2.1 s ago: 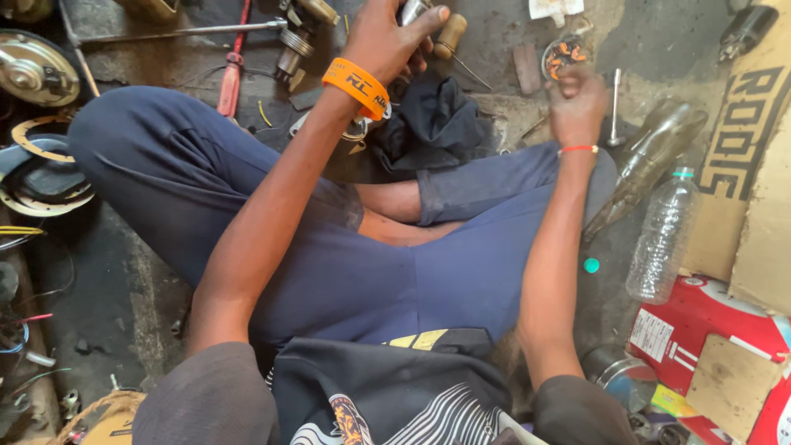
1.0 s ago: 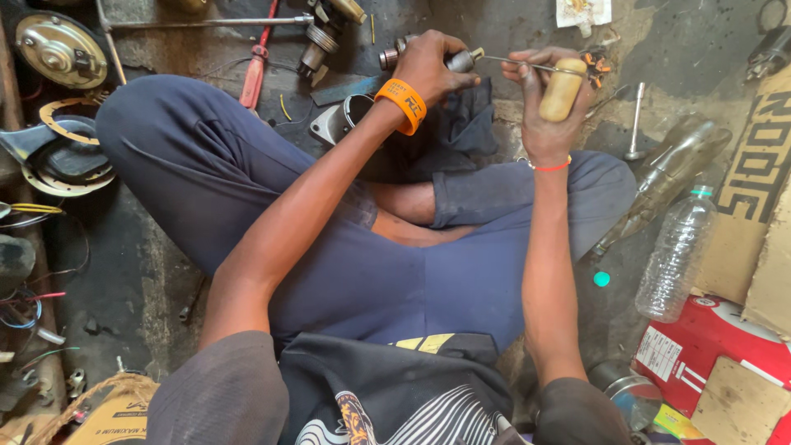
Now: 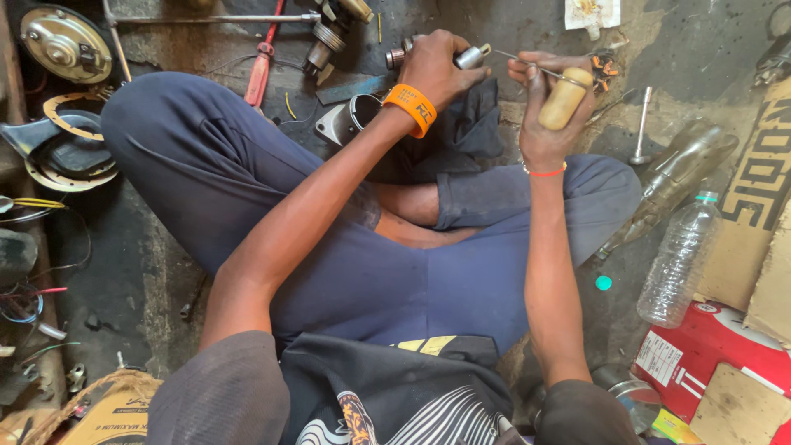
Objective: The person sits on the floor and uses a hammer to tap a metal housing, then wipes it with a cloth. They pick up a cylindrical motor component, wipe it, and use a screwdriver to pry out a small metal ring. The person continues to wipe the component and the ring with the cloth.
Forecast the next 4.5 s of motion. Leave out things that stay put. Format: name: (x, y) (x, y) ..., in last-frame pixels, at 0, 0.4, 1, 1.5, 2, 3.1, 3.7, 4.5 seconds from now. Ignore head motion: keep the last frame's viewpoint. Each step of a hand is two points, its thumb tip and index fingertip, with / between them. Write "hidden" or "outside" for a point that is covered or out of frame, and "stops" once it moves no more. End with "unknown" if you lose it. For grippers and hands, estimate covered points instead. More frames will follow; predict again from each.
wooden-handled pick tool: (562, 91) (529, 100) (529, 111) (544, 101) (546, 104) (588, 79) (569, 93) (558, 98)
left hand: (486, 72)/(468, 58) (482, 74)/(468, 61) (498, 68)/(471, 57) (493, 74)/(468, 76) (498, 70)/(469, 77) (485, 83)/(482, 54) (486, 87)/(486, 57) (483, 87)/(492, 43)
right hand: (535, 67)/(548, 62) (507, 73)/(516, 72) (527, 72)/(532, 68) (524, 73)/(530, 71) (524, 72)/(533, 73) (546, 68)/(564, 57) (529, 74)/(553, 70) (523, 71)/(544, 73)

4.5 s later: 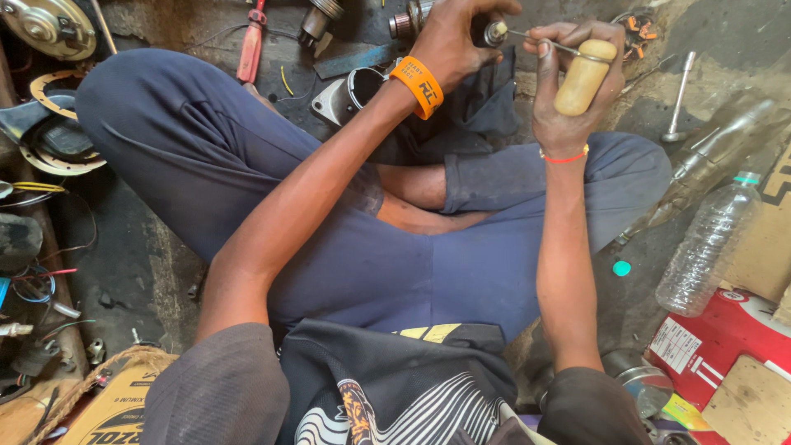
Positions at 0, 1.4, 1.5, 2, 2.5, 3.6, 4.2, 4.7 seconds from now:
cylindrical metal plunger: (494, 32) (493, 36) (497, 35) (501, 36) (503, 36) (508, 39) (516, 40) (515, 37)
wooden-handled pick tool: (583, 70) (611, 48) (644, 47) (628, 46) (624, 47) (632, 57) stops
left hand: (500, 57)/(512, 6) (488, 61)/(509, 37) (490, 59)/(506, 43) (496, 52)/(519, 31) (505, 59)/(515, 18) (507, 60)/(525, 52) (518, 60)/(531, 52) (519, 62)/(521, 45)
right hand: (544, 39)/(569, 41) (566, 36)/(578, 21) (599, 29)/(613, 12) (579, 35)/(589, 19) (571, 35)/(582, 22) (584, 39)/(593, 23) (583, 41)/(584, 27) (590, 42)/(602, 24)

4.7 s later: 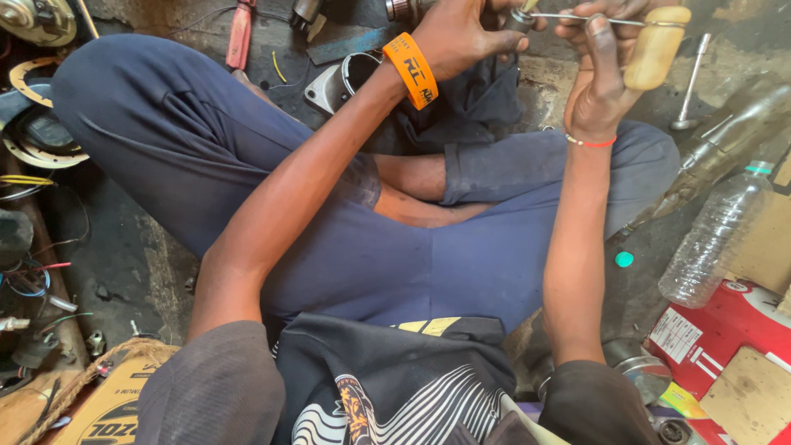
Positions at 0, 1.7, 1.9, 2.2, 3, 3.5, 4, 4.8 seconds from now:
cylindrical metal plunger: (522, 17) (505, 32) (499, 22) (479, 37) (492, 51) (498, 48) (478, 15) (490, 50)
wooden-handled pick tool: (653, 41) (643, 40) (677, 34) (530, 64) (605, 4) (602, 21) (587, 27) (547, 10)
black cloth: (475, 100) (475, 100) (475, 100) (483, 105) (486, 89) stops
left hand: (526, 44)/(527, 26) (505, 52)/(513, 19) (499, 44)/(503, 21) (492, 35)/(481, 19) (505, 66)/(488, 22) (508, 63)/(494, 16) (494, 15)/(482, 13) (487, 46)/(496, 9)
right hand: (601, 22)/(615, 2) (582, 23)/(581, 15) (601, 20)/(595, 16) (504, 81)/(510, 68) (549, 25)/(562, 13) (549, 25)/(568, 9) (550, 38)/(563, 30) (540, 28)/(547, 15)

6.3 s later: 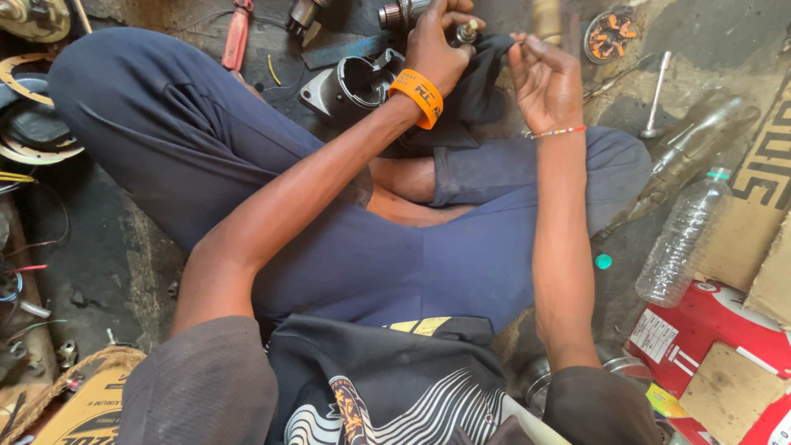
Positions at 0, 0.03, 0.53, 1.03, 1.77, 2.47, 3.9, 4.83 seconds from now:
cylindrical metal plunger: (465, 33) (465, 34) (477, 38) (479, 35) (490, 33) (502, 31) (495, 29) (490, 28)
wooden-handled pick tool: (546, 19) (554, 18) (587, 19) (592, 25) (607, 27) (601, 27) (546, 21) (580, 42)
right hand: (535, 31)/(529, 26) (539, 29)/(533, 24) (541, 18)/(562, 6) (551, 17)/(568, 8) (568, 14)/(582, 1) (567, 12)/(578, 3) (531, 30)/(544, 15) (544, 33)/(572, 24)

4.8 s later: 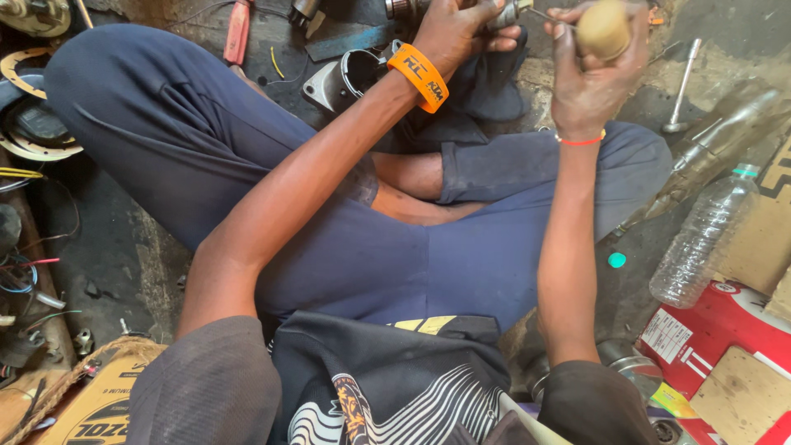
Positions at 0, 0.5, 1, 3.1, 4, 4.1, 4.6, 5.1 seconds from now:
cylindrical metal plunger: (504, 14) (508, 12) (511, 11) hidden (486, 14) (488, 14) hidden hidden
wooden-handled pick tool: (601, 28) (606, 38) (599, 28) (599, 20) (625, 23) (625, 24) (630, 28) (625, 24)
right hand: (562, 19)/(593, 9) (562, 15)/(585, 15) (557, 9)/(547, 2) (563, 23)/(575, 19) (589, 9)/(589, 5) (583, 13)/(587, 5) (579, 11)/outside (573, 11)/outside

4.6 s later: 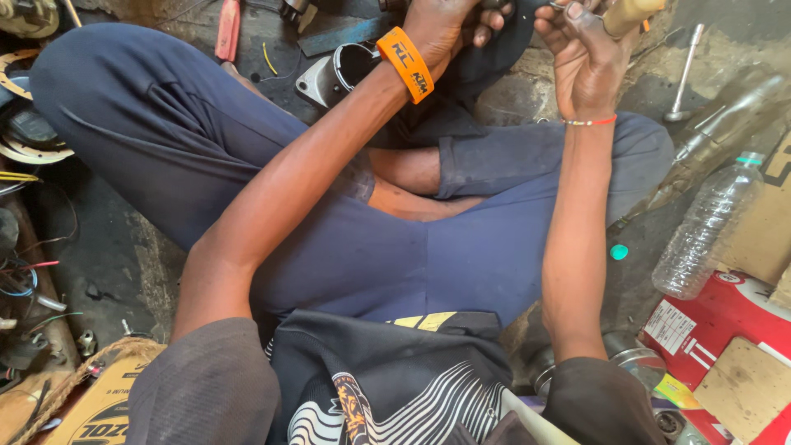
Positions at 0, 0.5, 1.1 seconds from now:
left hand: outside outside outside/(496, 1)

